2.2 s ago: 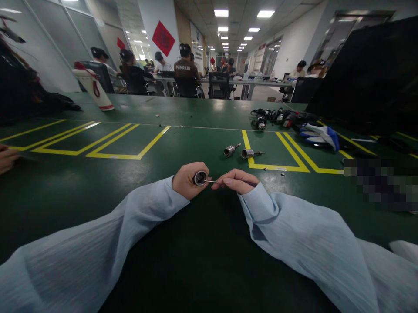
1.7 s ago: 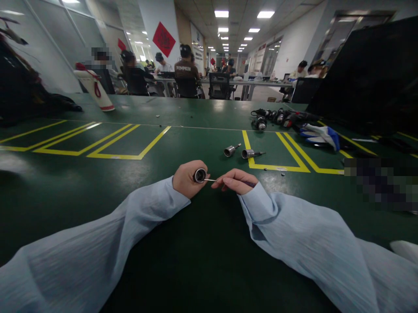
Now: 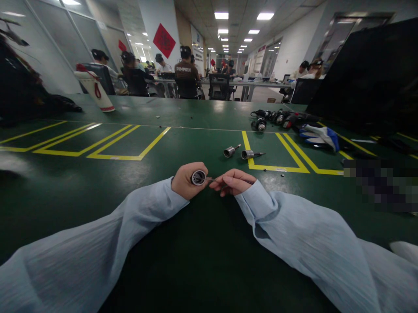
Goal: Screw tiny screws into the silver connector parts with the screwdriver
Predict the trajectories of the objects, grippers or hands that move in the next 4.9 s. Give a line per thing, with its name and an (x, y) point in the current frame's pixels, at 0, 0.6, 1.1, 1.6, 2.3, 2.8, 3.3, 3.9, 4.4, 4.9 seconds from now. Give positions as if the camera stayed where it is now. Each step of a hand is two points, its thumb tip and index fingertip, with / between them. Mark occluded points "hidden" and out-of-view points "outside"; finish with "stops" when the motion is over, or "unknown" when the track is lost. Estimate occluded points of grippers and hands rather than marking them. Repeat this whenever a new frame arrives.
purple-handled screwdriver: (216, 181) (216, 179) (216, 178) (222, 184) (219, 180) (233, 174) (234, 167) (238, 179) (285, 158) (280, 161)
silver connector part: (198, 177) (199, 177) (198, 176) (204, 185) (199, 177) (199, 173) (198, 171) (225, 174) (297, 156) hidden
silver connector part: (231, 151) (231, 151) (231, 151) (231, 151) (231, 151) (231, 151) (231, 151) (231, 151) (232, 150) (227, 184)
left hand: (211, 180)/(205, 183) (210, 180)/(204, 181) (211, 180)/(204, 181) (212, 186)/(209, 187) (214, 181)/(205, 181) (213, 175)/(207, 179) (212, 172)/(207, 177) (229, 188)/(230, 168) (234, 156)/(228, 141) (228, 189)/(228, 179)
right hand: (224, 179)/(219, 183) (222, 180)/(217, 182) (223, 179)/(218, 180) (226, 175)/(221, 187) (227, 173)/(221, 180) (239, 162)/(237, 172) (243, 159)/(241, 167) (222, 182)/(229, 177) (289, 156)/(294, 155) unknown

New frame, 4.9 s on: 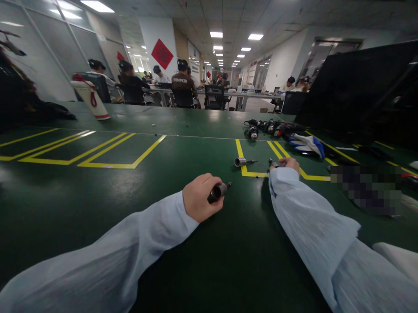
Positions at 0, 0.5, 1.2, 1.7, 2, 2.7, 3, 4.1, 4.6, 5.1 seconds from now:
purple-handled screwdriver: (271, 169) (265, 173) (239, 202) (237, 204) (238, 202) (246, 193) (227, 224) (247, 208) (239, 225) (238, 229)
silver connector part: (219, 191) (214, 212) (214, 239) (213, 204) (208, 206) (201, 205) (196, 199) (202, 208) (204, 209) (202, 213)
left hand: (221, 196)/(221, 186) (219, 213)/(221, 201) (217, 234)/(220, 222) (220, 224)/(220, 219) (212, 215)/(218, 211) (200, 205)/(208, 194) (199, 201)/(204, 190) (208, 213)/(211, 192) (208, 212)/(211, 194) (207, 212)/(209, 198)

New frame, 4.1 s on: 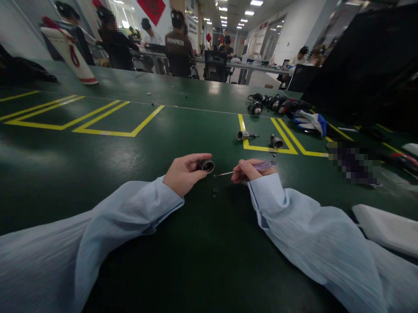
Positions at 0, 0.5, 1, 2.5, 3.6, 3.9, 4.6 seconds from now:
purple-handled screwdriver: (250, 168) (241, 181) (240, 184) (246, 216) (242, 227) (244, 225) (250, 189)
silver connector part: (206, 166) (208, 167) (206, 171) (206, 190) stops
left hand: (211, 173)/(213, 156) (211, 172)/(214, 158) (211, 172)/(212, 161) (209, 196)/(212, 182) (209, 193)/(213, 181) (209, 192)/(213, 182) (209, 191)/(211, 178)
right hand: (239, 160)/(235, 170) (225, 177)/(219, 177) (223, 179)/(217, 181) (224, 208)/(219, 215) (223, 219)/(216, 223) (223, 218)/(216, 221) (232, 184)/(231, 196)

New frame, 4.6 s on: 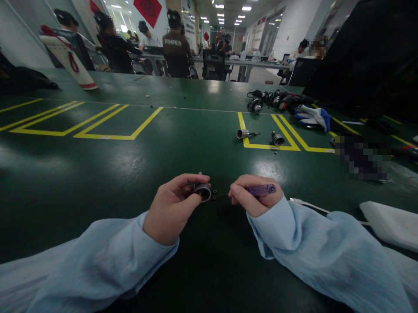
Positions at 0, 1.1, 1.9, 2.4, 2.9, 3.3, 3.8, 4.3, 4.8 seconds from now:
purple-handled screwdriver: (250, 191) (247, 207) (247, 201) (246, 205) (243, 211) (242, 220) (241, 225) (244, 224) (246, 178)
silver connector part: (203, 191) (204, 187) (204, 190) (204, 190) (204, 189) (202, 192) (202, 193) (202, 194) (197, 183)
left hand: (208, 194)/(210, 181) (210, 191)/(208, 174) (210, 197)/(210, 178) (210, 198)/(212, 179) (209, 197)/(212, 179) (211, 193)/(210, 180) (209, 192)/(210, 181) (209, 192)/(211, 181) (202, 185)/(203, 172)
right hand: (231, 186)/(230, 199) (226, 199)/(220, 204) (226, 197)/(222, 207) (226, 199)/(222, 206) (225, 206)/(220, 211) (223, 213)/(216, 214) (222, 217)/(216, 219) (227, 214)/(220, 218) (232, 171)/(231, 183)

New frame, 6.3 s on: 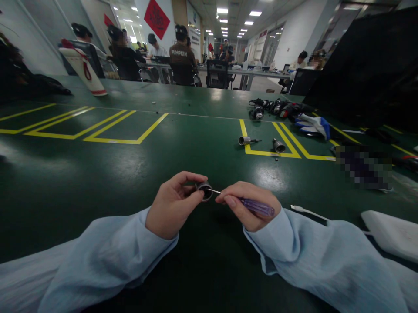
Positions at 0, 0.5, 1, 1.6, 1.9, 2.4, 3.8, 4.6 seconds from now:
purple-handled screwdriver: (244, 202) (242, 212) (246, 171) (241, 164) (240, 170) (241, 177) (241, 175) (240, 178)
silver connector part: (204, 191) (203, 192) (154, 138) (161, 132) (208, 167) (205, 174) (205, 178) (205, 178)
left hand: (210, 193)/(207, 181) (206, 189)/(207, 183) (162, 144)/(159, 132) (169, 137)/(165, 129) (212, 173)/(212, 162) (215, 180)/(208, 178) stops
right hand: (226, 199)/(217, 202) (226, 208)/(215, 209) (236, 164)/(234, 171) (232, 159)/(231, 165) (244, 151)/(239, 171) (229, 172)/(227, 175) (230, 171)/(227, 176) (227, 172)/(224, 178)

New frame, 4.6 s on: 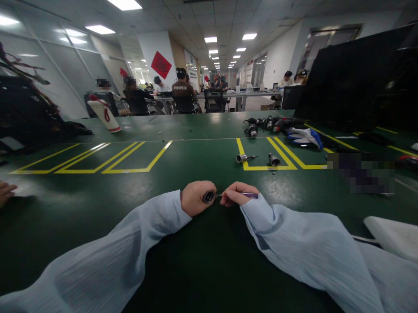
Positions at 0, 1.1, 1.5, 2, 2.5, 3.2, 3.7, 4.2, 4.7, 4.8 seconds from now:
silver connector part: (208, 197) (207, 196) (206, 194) (206, 194) (206, 193) (205, 191) (203, 187) (204, 192) stops

